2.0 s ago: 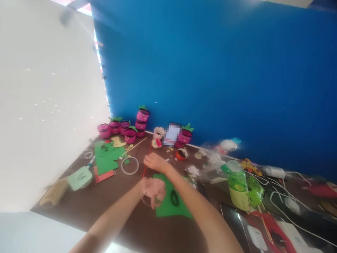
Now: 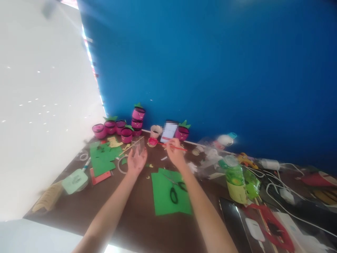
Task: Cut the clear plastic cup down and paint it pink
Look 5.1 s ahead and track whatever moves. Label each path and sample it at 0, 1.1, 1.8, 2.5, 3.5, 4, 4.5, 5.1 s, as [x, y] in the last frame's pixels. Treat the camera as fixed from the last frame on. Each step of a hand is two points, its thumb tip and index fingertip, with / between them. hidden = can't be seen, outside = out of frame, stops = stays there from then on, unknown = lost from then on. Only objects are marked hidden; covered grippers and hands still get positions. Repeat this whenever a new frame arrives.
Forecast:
clear plastic cup: [138, 148] [137, 152] [136, 152] [140, 147] [152, 158] stops
red paintbrush: [173, 146] [172, 163] [172, 163] [186, 157] [186, 171] [178, 171] stops
small pink paint pot: [152, 142] [152, 155] [152, 155] [155, 149] stops
left hand: [132, 149]/[138, 144] [131, 149]/[138, 145] [130, 149]/[136, 145] [134, 148]/[139, 145] [145, 153]/[148, 148] stops
right hand: [168, 144]/[169, 142] [165, 160]/[164, 161] [167, 160]/[166, 161] [184, 152]/[183, 155] [194, 167]/[188, 170] [188, 168]/[183, 171] [190, 170]/[184, 173] [191, 171]/[185, 174]

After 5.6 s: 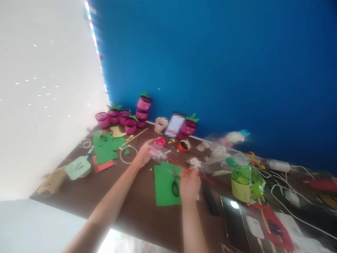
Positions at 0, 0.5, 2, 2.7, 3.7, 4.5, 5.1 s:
red paintbrush: [184, 168] [182, 168] [182, 167] [187, 171] [188, 171] [188, 170] [190, 172]
right hand: [197, 168]/[191, 170] [193, 167]/[186, 168] [195, 168]/[188, 169] [188, 169]/[185, 169] [191, 168]/[188, 169] [192, 168]/[189, 170] [194, 171]/[191, 173]

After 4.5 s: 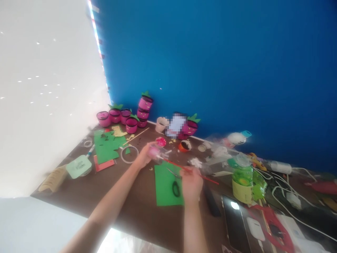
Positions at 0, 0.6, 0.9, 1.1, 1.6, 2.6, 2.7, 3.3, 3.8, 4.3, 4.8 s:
clear plastic cup: [156, 153] [157, 154] [156, 154] [156, 154] [157, 154] [155, 151] [154, 151] [145, 138] [144, 137] [145, 137] [150, 140]
red paintbrush: [189, 171] [191, 173] [188, 171] [190, 171] [187, 172] [186, 173] [184, 173] [190, 166] [177, 157] [181, 154] [200, 165]
small pink paint pot: [161, 142] [161, 142] [161, 142] [161, 142] [161, 142] [161, 142] [161, 142] [161, 142] [161, 142] [154, 147] [156, 148]
left hand: [149, 143]/[157, 143] [149, 143]/[158, 144] [149, 143]/[158, 144] [149, 143]/[158, 144] [152, 145]/[159, 144] [148, 142]/[157, 142] [149, 142]/[157, 142] [135, 137]/[142, 133] [134, 137]/[142, 135] [135, 137]/[142, 136] [140, 137]/[148, 137]
right hand: [193, 168]/[190, 171] [195, 171]/[193, 173] [195, 170]/[193, 172] [196, 170]/[194, 172] [193, 170]/[190, 171] [192, 173]/[190, 175] [192, 173]/[189, 175] [190, 165]/[188, 164] [175, 155]/[172, 153] [183, 152]/[179, 154] [207, 162]/[197, 163]

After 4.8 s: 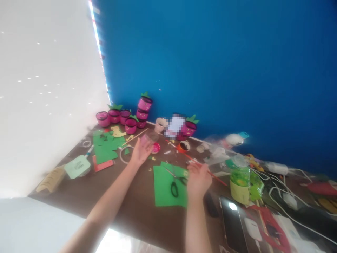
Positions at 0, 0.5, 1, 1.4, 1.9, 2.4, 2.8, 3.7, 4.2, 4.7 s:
clear plastic cup: [148, 141] [156, 148] stops
red paintbrush: [199, 165] [188, 169] [184, 168] [183, 168] [187, 171] [184, 169] [183, 169] [183, 170] stops
left hand: [139, 137]/[147, 137] [148, 144]/[152, 137] [150, 147]/[154, 139] stops
right hand: [205, 163]/[196, 164] [194, 168]/[188, 168] [193, 170]/[189, 170] [192, 171]/[189, 171] [195, 172]/[192, 173] [193, 170]/[189, 172] [193, 171]/[188, 171] [194, 172]/[189, 172] [195, 171]/[190, 173] [195, 172]/[191, 174]

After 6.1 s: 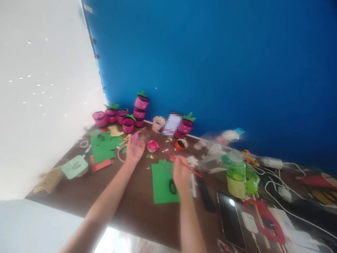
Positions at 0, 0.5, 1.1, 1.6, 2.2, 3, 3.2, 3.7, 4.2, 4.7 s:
clear plastic cup: [138, 141] [139, 142] [139, 142] [150, 146] stops
red paintbrush: [180, 162] [171, 159] [180, 159] [181, 167] [175, 166] [175, 167] [174, 164] [170, 161] [171, 162] [173, 163]
left hand: [130, 137]/[138, 135] [132, 137]/[140, 136] [133, 137]/[140, 136] [143, 142]/[144, 133] stops
right hand: [177, 159]/[175, 158] [167, 156]/[165, 154] [184, 156]/[176, 158] [191, 169]/[186, 169] [185, 168]/[181, 169] [185, 169]/[183, 170] [185, 169]/[182, 169] [182, 165]/[179, 166] [182, 167]/[179, 168] [182, 169]/[180, 169]

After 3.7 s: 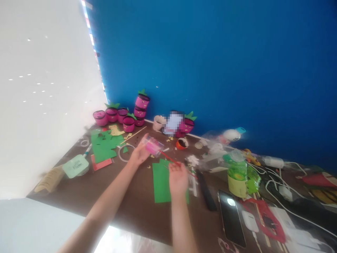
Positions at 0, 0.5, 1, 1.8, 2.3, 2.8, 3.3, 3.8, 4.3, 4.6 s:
clear plastic cup: [154, 146] [153, 146] [152, 145] [151, 145] [151, 144] [152, 145] [154, 149] [154, 149] [152, 147] [148, 142]
red paintbrush: [172, 160] [172, 162] [174, 163] [173, 163] [171, 163] [174, 164] [172, 164] [172, 164] [177, 168] [181, 170]
left hand: [146, 144]/[148, 134] [146, 143]/[147, 134] [145, 143]/[146, 134] [144, 142]/[146, 133] [143, 141]/[145, 133] [144, 142]/[146, 133] [148, 147]/[148, 133] [148, 147]/[148, 133] [144, 144]/[145, 132] [139, 139]/[141, 135]

